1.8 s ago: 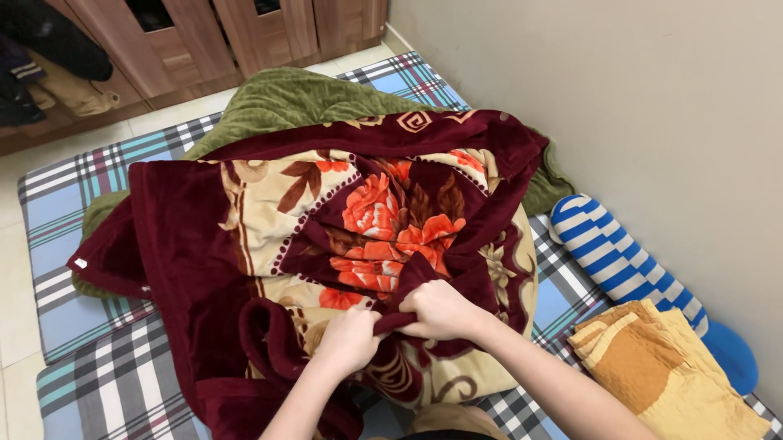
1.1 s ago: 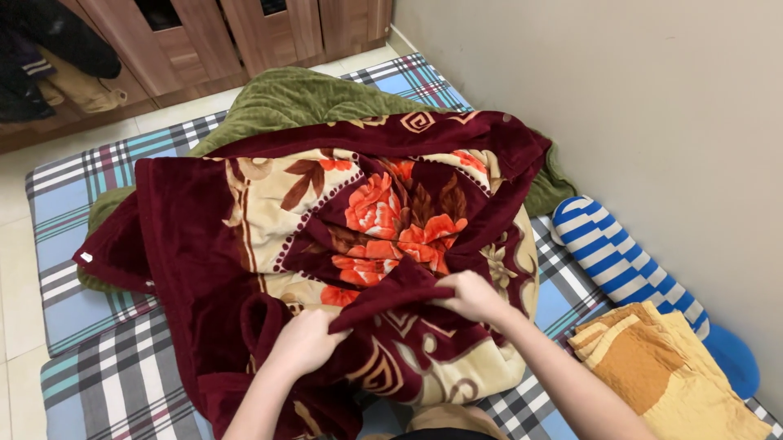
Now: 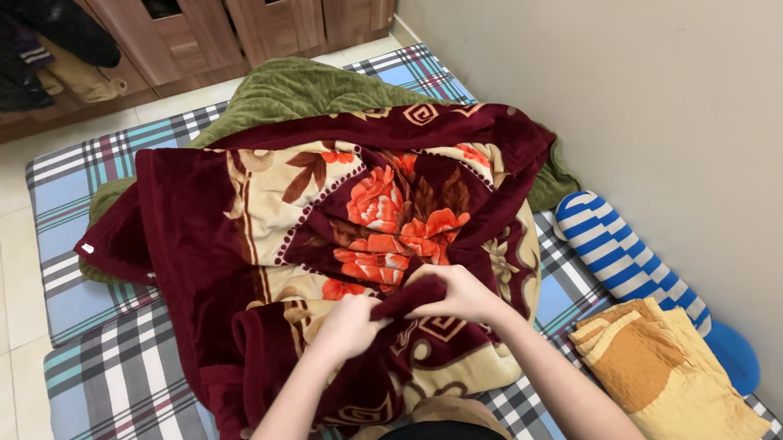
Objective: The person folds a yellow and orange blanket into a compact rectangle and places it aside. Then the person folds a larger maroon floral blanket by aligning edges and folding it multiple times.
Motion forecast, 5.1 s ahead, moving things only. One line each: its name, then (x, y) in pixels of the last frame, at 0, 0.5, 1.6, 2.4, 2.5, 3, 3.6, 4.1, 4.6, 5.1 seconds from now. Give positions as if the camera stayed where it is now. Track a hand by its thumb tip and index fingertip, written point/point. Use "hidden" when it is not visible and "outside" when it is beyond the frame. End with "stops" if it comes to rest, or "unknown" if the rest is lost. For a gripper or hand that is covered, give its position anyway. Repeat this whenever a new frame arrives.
maroon floral blanket: (352, 244) (356, 239) (365, 232) (376, 226) (395, 213) (381, 224) stops
left hand: (387, 320)/(384, 321) (402, 319)/(396, 297) (443, 332)/(438, 336) (488, 331)/(476, 335) (489, 332)/(480, 335) (494, 332)/(489, 334) (498, 314)/(487, 316) (494, 315)/(490, 315) (478, 314)/(474, 313) (479, 317)/(478, 313)
right hand: (410, 317)/(405, 291) (408, 319)/(417, 314) (428, 312)/(450, 311) (552, 376)/(560, 388) (541, 363)/(546, 347) (469, 311)/(480, 307) (601, 421)/(606, 437) (490, 294)/(502, 289) (487, 306)/(487, 305) (567, 360)/(575, 363)

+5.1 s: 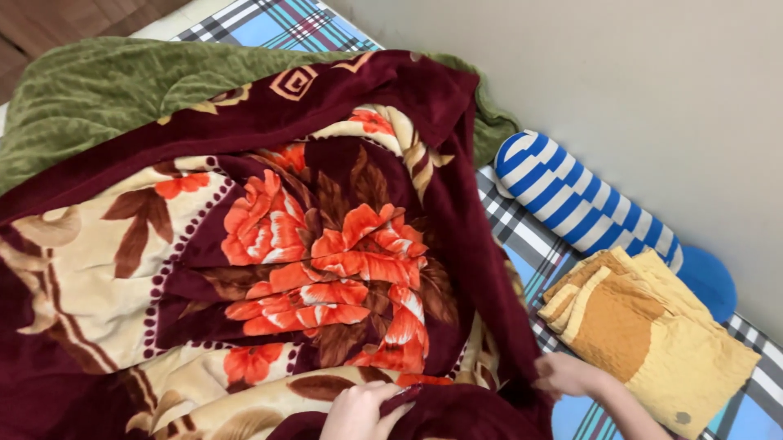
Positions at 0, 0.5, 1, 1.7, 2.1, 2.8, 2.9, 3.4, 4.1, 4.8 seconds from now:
maroon floral blanket: (245, 284) (250, 281) (251, 280) (249, 278) (247, 279) (251, 282) (250, 282) (249, 281) (262, 282) (269, 282)
left hand: (411, 405)/(410, 392) (412, 399)/(407, 391) (412, 397)/(405, 390) (411, 399)/(404, 393) (413, 398)/(408, 389) (428, 416)/(417, 407) (431, 416)/(417, 412) (420, 431)/(420, 419) (400, 426)/(412, 425) (411, 376)/(409, 374)
right hand: (541, 387)/(551, 391) (477, 270)/(485, 264) (451, 273)/(467, 264) (446, 274)/(450, 279) (517, 323)/(513, 325) (497, 312)/(495, 314) (473, 296)/(481, 290) (476, 300)/(484, 300) (533, 366)/(530, 359) (481, 291)/(479, 258)

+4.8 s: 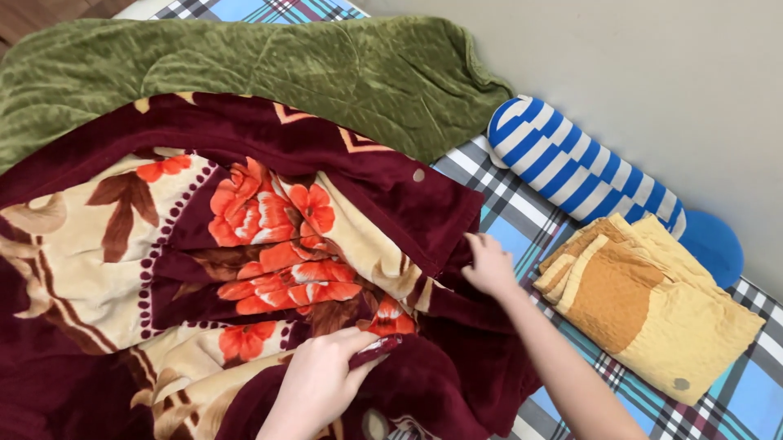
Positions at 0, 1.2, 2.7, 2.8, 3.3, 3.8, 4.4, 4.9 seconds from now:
maroon floral blanket: (240, 266) (188, 291) outside outside outside outside (131, 426) (157, 416)
left hand: (379, 357)/(377, 354) (359, 374)/(355, 380) outside outside outside outside outside outside
right hand: (468, 268)/(466, 234) (473, 174)/(463, 179) outside outside outside outside (522, 369)/(524, 361) (467, 374)/(493, 346)

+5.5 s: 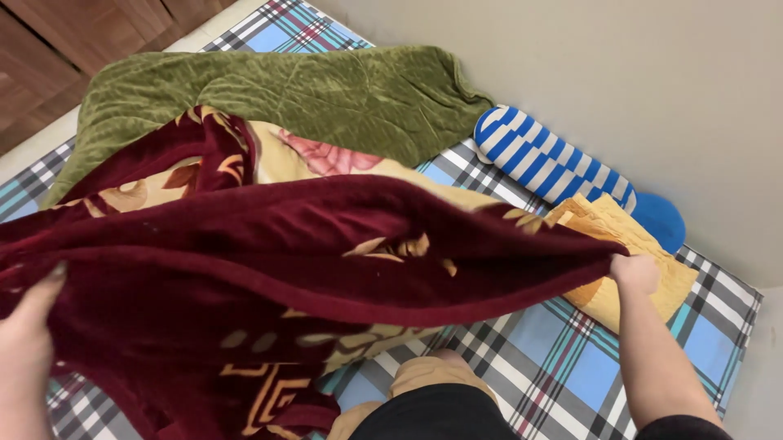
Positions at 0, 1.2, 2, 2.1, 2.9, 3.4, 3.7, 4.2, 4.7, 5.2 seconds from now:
maroon floral blanket: (275, 263) (240, 262) (209, 272) (218, 271) (251, 248) (284, 241) (295, 235) (294, 222) (251, 239) (237, 253)
left hand: (62, 262)/(46, 247) (167, 258)/(150, 267) (166, 262)/(152, 257) (170, 260)/(157, 258) (217, 177)/(192, 176) (291, 186)/(273, 191) (278, 181)/(264, 178) (235, 155)/(214, 150) (373, 246)/(352, 243) (401, 277)/(378, 275)
right hand: (615, 256)/(617, 269) (382, 237)/(385, 238) (380, 320)/(377, 278) (360, 325)/(360, 274) (456, 187)/(459, 170) (438, 263)/(447, 243) (462, 255)/(457, 254) (553, 113)/(542, 100) (524, 205)/(516, 197) (423, 313)/(396, 244)

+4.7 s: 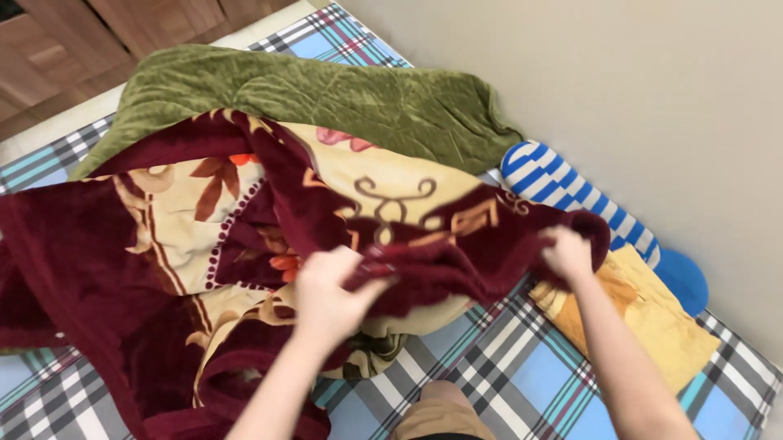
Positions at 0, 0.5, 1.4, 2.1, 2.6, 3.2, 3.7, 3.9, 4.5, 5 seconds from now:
maroon floral blanket: (269, 244) (257, 260) (255, 263) (277, 252) (284, 256) (290, 268) (264, 278) (257, 280) (250, 289) (247, 294)
left hand: (397, 275)/(376, 268) (419, 309)/(396, 304) (410, 309)/(407, 251) (382, 314)/(380, 294) (365, 329)/(364, 326) (404, 312)/(398, 313) (340, 370)/(329, 346) (343, 376)/(330, 365) (365, 363)/(356, 353) (396, 331)/(346, 326)
right hand: (547, 247)/(539, 239) (437, 351)/(417, 273) (482, 297)/(489, 282) (673, 224)/(685, 199) (608, 226)/(621, 222) (419, 315)/(408, 294) (443, 248)/(437, 238) (463, 239)/(462, 235) (463, 252)/(460, 248) (457, 260)/(457, 257)

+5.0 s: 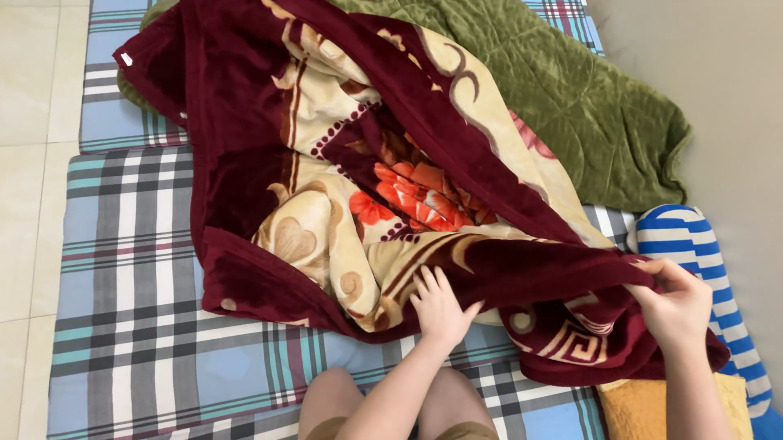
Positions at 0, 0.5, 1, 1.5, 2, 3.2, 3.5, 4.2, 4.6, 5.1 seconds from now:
maroon floral blanket: (373, 177) (373, 179) (372, 180) (363, 190) (351, 195) (333, 212) (335, 213) (323, 255) (335, 272) (340, 267)
left hand: (482, 303)/(436, 267) (489, 294)/(462, 261) (403, 291)/(403, 280) (446, 268)/(433, 273) (415, 325)/(396, 309) (324, 345)/(309, 326) (270, 350)/(263, 339) (136, 439)/(144, 424) outside outside
right hand: (626, 276)/(629, 272) (602, 271)/(607, 269) (649, 274)/(658, 263) (537, 284)/(551, 219) (499, 283)/(491, 269) (389, 327)/(376, 320) (405, 336)/(394, 331) (391, 424)/(382, 410) outside (420, 359)/(444, 357)

